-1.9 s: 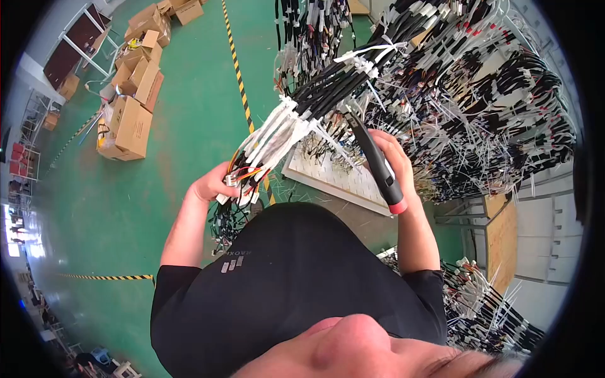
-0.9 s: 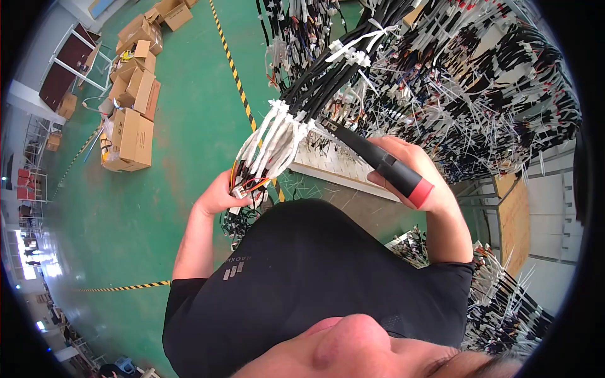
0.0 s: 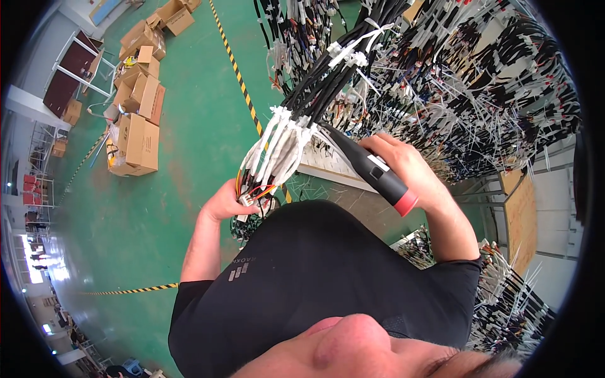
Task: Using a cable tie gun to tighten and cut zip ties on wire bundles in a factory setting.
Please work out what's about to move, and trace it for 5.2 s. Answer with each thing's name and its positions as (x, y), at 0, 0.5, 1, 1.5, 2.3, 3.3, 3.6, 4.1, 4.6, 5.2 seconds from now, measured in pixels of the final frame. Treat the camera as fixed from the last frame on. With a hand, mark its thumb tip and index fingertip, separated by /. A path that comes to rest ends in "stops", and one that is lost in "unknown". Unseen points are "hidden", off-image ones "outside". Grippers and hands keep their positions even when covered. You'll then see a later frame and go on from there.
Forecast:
black cable tie gun with red cap: (371, 170) (367, 166) (384, 166) (384, 168) (378, 179) (391, 156) (383, 168) (391, 147) (317, 155) (342, 123)
black wire bundle with white sleeves: (304, 104) (299, 99) (300, 101) (309, 99) (316, 98) (315, 95) (315, 97) (324, 97) (329, 93) (341, 87)
left hand: (259, 212)/(265, 182) (253, 208)/(259, 170) (252, 208)/(262, 178) (255, 208)/(264, 175) (263, 215)/(269, 190) (255, 210)/(264, 178) (255, 210)/(266, 179) (267, 193)/(274, 173) (277, 201)/(275, 165) (279, 196)/(282, 164)
right hand: (372, 176)/(363, 147) (369, 162)/(362, 142) (371, 177)/(361, 151) (373, 181)/(364, 152) (363, 186)/(373, 177) (374, 174)/(370, 146) (371, 178)/(362, 153) (371, 178)/(362, 144) (325, 162)/(315, 128) (343, 159)/(322, 127)

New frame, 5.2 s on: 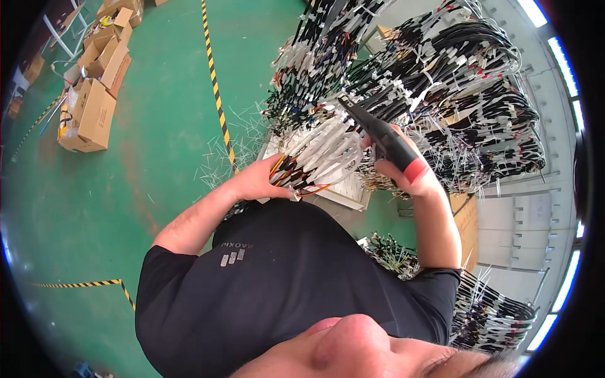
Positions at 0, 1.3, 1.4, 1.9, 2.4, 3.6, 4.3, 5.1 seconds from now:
black cable tie gun with red cap: (388, 141) (404, 192) (404, 191) (402, 195) (400, 177) (387, 180) (386, 147) (391, 142)
black wire bundle with white sleeves: (369, 106) (368, 111) (369, 111) (369, 109) (369, 107) (367, 107) (349, 105) (380, 88)
left hand: (290, 195)/(289, 163) (285, 191)/(287, 160) (285, 191)/(287, 159) (283, 191)/(287, 160) (282, 191)/(286, 160) (277, 189)/(282, 161) (280, 174)/(288, 149) (361, 100)/(362, 91)
right hand: (381, 170)/(369, 140) (396, 209)/(389, 185) (397, 208)/(390, 183) (400, 209)/(390, 182) (394, 196)/(389, 166) (383, 178)/(391, 172) (363, 155)/(367, 132) (378, 160)/(375, 133)

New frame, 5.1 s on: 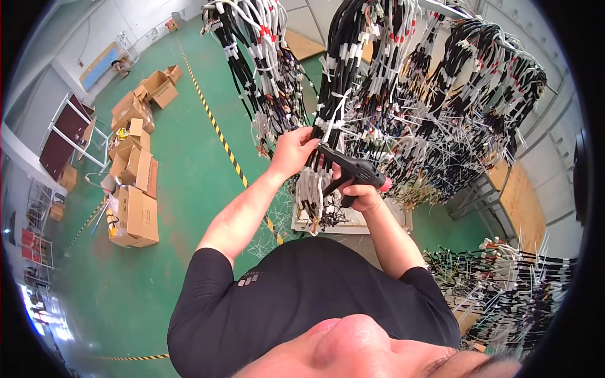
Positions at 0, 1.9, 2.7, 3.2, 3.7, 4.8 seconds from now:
black cable tie gun with red cap: (355, 168) (341, 158) (380, 207) (351, 225) (335, 228) (363, 273)
black wire bundle with white sleeves: (326, 123) (333, 107) (337, 131) (430, 124) stops
left hand: (316, 142)/(315, 133) (302, 128)/(311, 120) (319, 158)/(318, 147) (322, 185)/(321, 181) (293, 217)/(293, 211) (130, 294)/(116, 289)
right hand: (347, 191)/(337, 167) (335, 162)/(341, 160) (370, 210)/(378, 200) (353, 226)/(355, 211) (335, 230)/(334, 216) (364, 282)/(370, 281)

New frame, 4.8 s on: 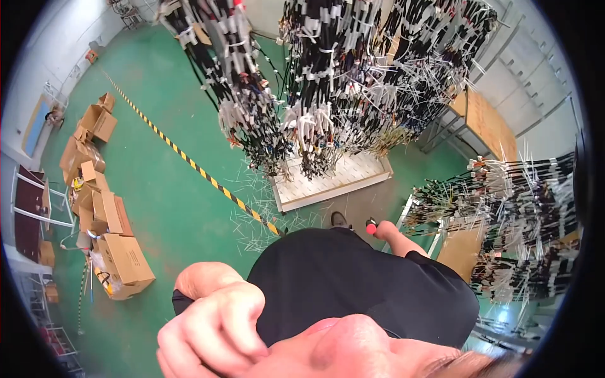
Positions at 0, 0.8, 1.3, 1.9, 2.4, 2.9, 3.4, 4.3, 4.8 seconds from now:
black cable tie gun with red cap: (371, 226) (397, 219) (394, 201) (412, 145) (410, 135) (378, 123) (382, 116) (401, 111) (344, 143)
white and black bundle with colored wires: (241, 71) (241, 71) (341, 64) (365, 76) (359, 87) (361, 92) (358, 91) (333, 95) (328, 97)
left hand: outside (314, 112)/(291, 97) (341, 89)/(326, 75) (363, 124)/(346, 98) (359, 141)/(348, 120) (344, 133)/(346, 126) (345, 147)/(339, 136) (332, 149)/(328, 137) (320, 145)/(319, 142)
right hand: (376, 234)/(380, 232) (396, 228)/(399, 227) (390, 209)/(394, 206) (403, 155)/(402, 147) (394, 145)/(395, 127) (362, 135)/(368, 115) (373, 124)/(377, 112) (390, 113)/(392, 102) (348, 155)/(343, 148)

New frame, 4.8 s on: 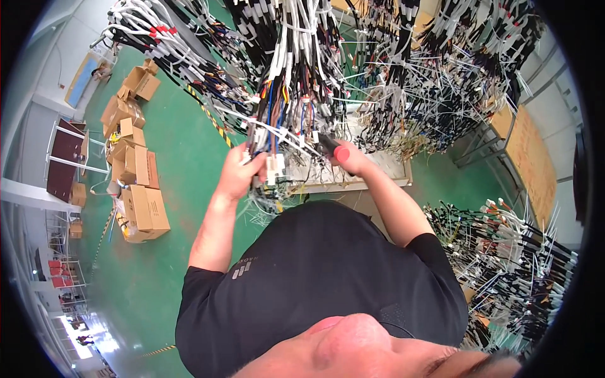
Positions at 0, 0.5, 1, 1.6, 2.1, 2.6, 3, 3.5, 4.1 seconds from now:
black cable tie gun with red cap: (331, 146) (355, 170) (347, 192) (390, 163) (329, 188) (275, 193) (259, 199) (263, 199) (295, 180)
white and black bundle with colored wires: (284, 102) (288, 95) (273, 104) (232, 119) (294, 105) (321, 92) (329, 93) (324, 100) (306, 93)
left hand: (264, 155)/(267, 151) (266, 156)/(267, 146) (246, 167)/(250, 155) (192, 183)/(183, 156) (276, 170)/(278, 153) (223, 194)/(214, 179) (254, 222)/(259, 205) (230, 201)/(241, 192) (281, 206)/(294, 175)
right hand: (331, 161)/(330, 151) (355, 177)/(354, 168) (348, 206)/(339, 195) (388, 174)/(393, 171) (322, 196)/(311, 178) (279, 214)/(262, 205) (260, 220)/(249, 210) (263, 221)/(255, 206) (271, 216)/(265, 207)

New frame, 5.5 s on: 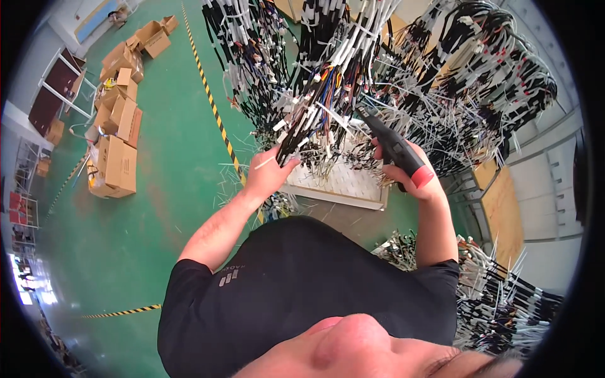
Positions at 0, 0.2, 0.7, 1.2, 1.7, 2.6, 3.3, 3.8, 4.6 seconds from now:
black cable tie gun with red cap: (397, 148) (385, 145) (369, 151) (366, 153) (363, 157) (365, 154) (390, 122) (382, 121) (390, 147)
white and black bundle with colored wires: (328, 93) (323, 89) (311, 93) (315, 92) (321, 91) (324, 90) (338, 87) (343, 89) (336, 91)
left hand: (297, 161)/(289, 152) (291, 158)/(282, 149) (285, 162)/(279, 151) (275, 158)/(276, 153) (277, 167)/(278, 160) (290, 163)/(291, 149) (308, 172)/(312, 155) (316, 171)/(309, 157) (303, 164)/(301, 142)
right hand: (384, 171)/(377, 143) (380, 169)/(370, 144) (368, 169)/(363, 154) (369, 171)/(360, 149) (371, 165)/(357, 140) (366, 156)/(367, 142) (376, 143)/(371, 124) (373, 148)/(372, 134) (381, 154)/(382, 130)

